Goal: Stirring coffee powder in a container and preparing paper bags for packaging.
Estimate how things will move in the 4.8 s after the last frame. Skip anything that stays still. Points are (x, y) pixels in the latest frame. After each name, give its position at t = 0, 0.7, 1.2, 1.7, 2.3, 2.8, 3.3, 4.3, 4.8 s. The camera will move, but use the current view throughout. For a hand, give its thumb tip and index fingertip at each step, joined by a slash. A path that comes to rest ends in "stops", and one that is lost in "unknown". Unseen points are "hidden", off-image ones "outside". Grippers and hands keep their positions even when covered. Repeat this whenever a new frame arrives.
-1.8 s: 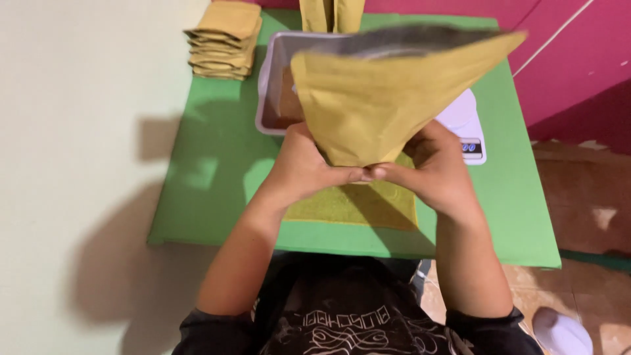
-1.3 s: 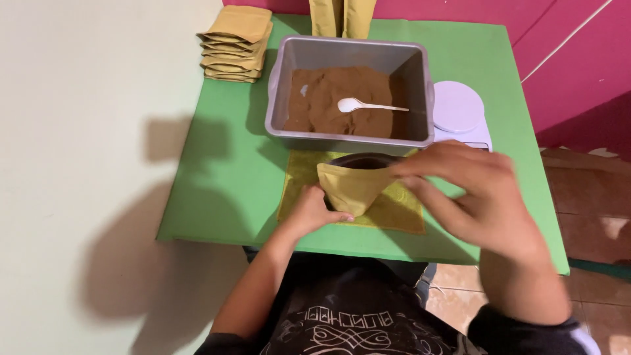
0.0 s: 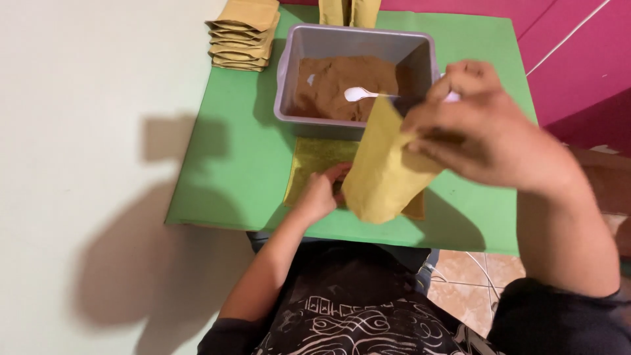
open yellow-brown paper pouch with foil lining: (389, 163) (375, 132) stops
left hand: (345, 193)/(354, 166) (346, 216)/(348, 211) (284, 230)/(261, 194) (282, 226)/(265, 194) (282, 222)/(265, 193) (266, 231)/(244, 199) (264, 238)/(230, 209) (275, 241)/(235, 209) (280, 209)/(275, 197)
right hand: (412, 145)/(406, 133) (426, 128)/(434, 100) (518, 203)/(539, 186) (528, 202)/(545, 185) (538, 208)/(547, 191) (542, 217)/(527, 222) (519, 215)/(528, 198) unknown

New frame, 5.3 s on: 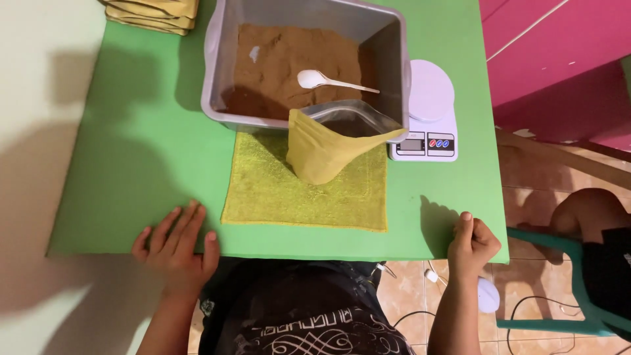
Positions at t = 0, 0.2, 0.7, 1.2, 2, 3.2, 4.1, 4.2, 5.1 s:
open yellow-brown paper pouch with foil lining: (331, 143) (331, 143) (331, 143) (331, 143) (331, 143) (326, 155) (340, 143) (375, 106) (342, 206)
left hand: (207, 231)/(202, 209) (204, 231)/(197, 206) (206, 231)/(206, 212) (204, 228)/(205, 210) (207, 228)/(205, 211) (294, 183)/(291, 171) (291, 179)/(291, 174) (298, 164)/(298, 157) (292, 200)/(297, 200)
right hand: (468, 214)/(463, 245) (473, 215)/(462, 241) (465, 212)/(456, 233) (458, 210)/(452, 226) (455, 209)/(449, 220) (354, 186)/(351, 170) (353, 185)/(358, 187) (377, 161)/(382, 161) (344, 209)/(344, 201)

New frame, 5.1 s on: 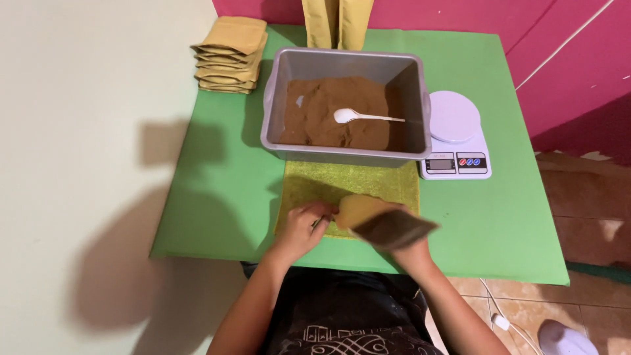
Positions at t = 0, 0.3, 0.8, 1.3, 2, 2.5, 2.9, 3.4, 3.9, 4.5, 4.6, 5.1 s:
open yellow-brown paper pouch with foil lining: (378, 220) (378, 241) (380, 244) (384, 245) (383, 240) (382, 218) (369, 202) (378, 134) (362, 167) (356, 194) (358, 176) (357, 193)
left hand: (331, 212)/(335, 213) (330, 213)/(337, 216) (333, 209)/(342, 212) (334, 210)/(341, 212) (332, 209)/(340, 210) (333, 208)/(335, 210) (332, 213)/(329, 215) (327, 173)/(326, 174) (327, 195)/(327, 194) (323, 212)/(324, 212) (320, 200)/(321, 201) (330, 216)/(324, 207)
right hand: (379, 223)/(379, 216) (376, 222)/(375, 208) (376, 221)/(379, 208) (383, 224)/(380, 209) (380, 222)/(376, 209) (384, 216)/(382, 215) (388, 215)/(387, 221) (401, 181)/(402, 179) (377, 193)/(380, 189) (370, 214)/(369, 211) (377, 203)/(379, 200) (373, 210)/(373, 204)

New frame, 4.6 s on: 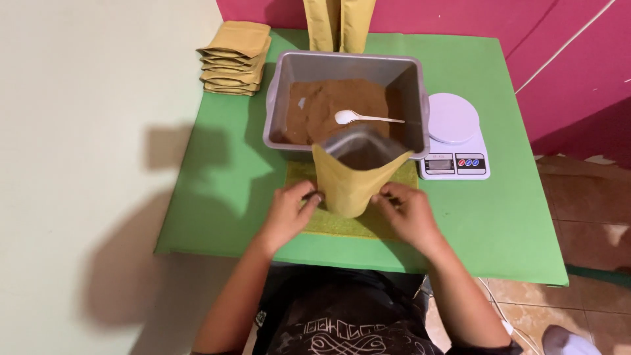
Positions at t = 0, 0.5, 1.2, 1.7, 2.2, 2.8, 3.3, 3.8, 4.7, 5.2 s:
open yellow-brown paper pouch with foil lining: (355, 174) (354, 190) (368, 232) (365, 170) (357, 159) (351, 198) (353, 197) (366, 179) (354, 190) (356, 192)
left hand: (318, 196)/(319, 197) (328, 212)/(322, 204) (325, 214)/(329, 210) (324, 186)/(322, 172) (347, 206)/(333, 174) (348, 231)/(338, 199) (348, 221)/(337, 191) (353, 208)/(338, 181) (353, 219)/(337, 189) (354, 219)/(339, 190)
right hand: (373, 200)/(376, 196) (370, 207)/(370, 201) (381, 215)/(379, 216) (393, 189)/(391, 167) (354, 207)/(369, 174) (353, 234)/(350, 201) (353, 223)/(363, 181) (369, 211)/(376, 168) (353, 218)/(365, 190) (357, 217)/(365, 191)

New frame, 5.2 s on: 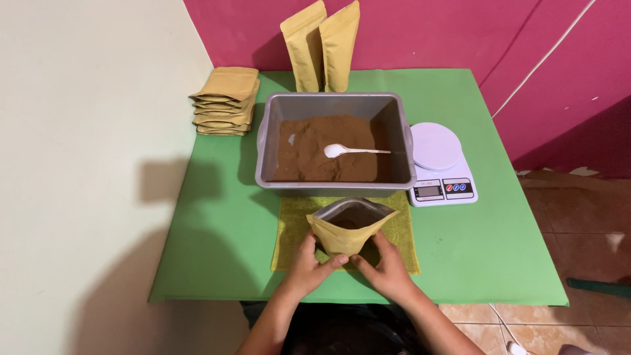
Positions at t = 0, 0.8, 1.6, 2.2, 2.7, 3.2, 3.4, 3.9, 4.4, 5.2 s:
open yellow-brown paper pouch with foil lining: (349, 228) (350, 228) (346, 225) (349, 225) (381, 159) (353, 209) (382, 163) (349, 211) (359, 265) (371, 209)
left hand: (348, 256)/(332, 226) (348, 256)/(331, 222) (346, 255)/(331, 223) (349, 263)/(328, 226) (367, 232)/(338, 172) (348, 254)/(336, 220) (362, 234)/(339, 190) (339, 249)/(329, 222) (339, 248)/(339, 220) (349, 245)/(333, 204)
right hand: (352, 254)/(358, 226) (350, 254)/(358, 225) (349, 253)/(357, 225) (348, 258)/(358, 233) (367, 228)/(381, 183) (355, 251)/(354, 212) (364, 234)/(364, 173) (352, 247)/(347, 212) (352, 235)/(342, 222) (360, 249)/(360, 205)

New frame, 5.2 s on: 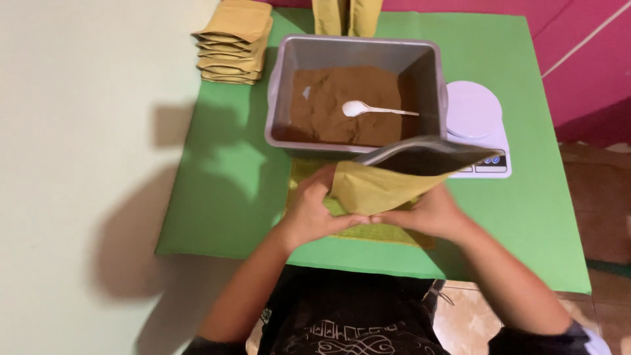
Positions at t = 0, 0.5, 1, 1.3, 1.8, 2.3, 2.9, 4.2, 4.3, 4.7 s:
open yellow-brown paper pouch with foil lining: (394, 180) (360, 187) (397, 135) (359, 194) (368, 161) (406, 131) (385, 155) (358, 198) stops
left hand: (366, 219)/(352, 172) (351, 218)/(339, 188) (369, 210)/(349, 154) (344, 234)/(337, 208) (355, 205)/(343, 164) (362, 195)/(356, 152) (368, 209)/(356, 170) (351, 230)/(334, 199) stops
right hand: (376, 222)/(382, 175) (364, 220)/(365, 187) (394, 206)/(399, 160) (359, 234)/(363, 200) (394, 198)/(405, 134) (385, 201)/(394, 155) (373, 214)/(378, 172) (394, 286)/(391, 284) (395, 310)/(387, 304) (425, 314)/(407, 290)

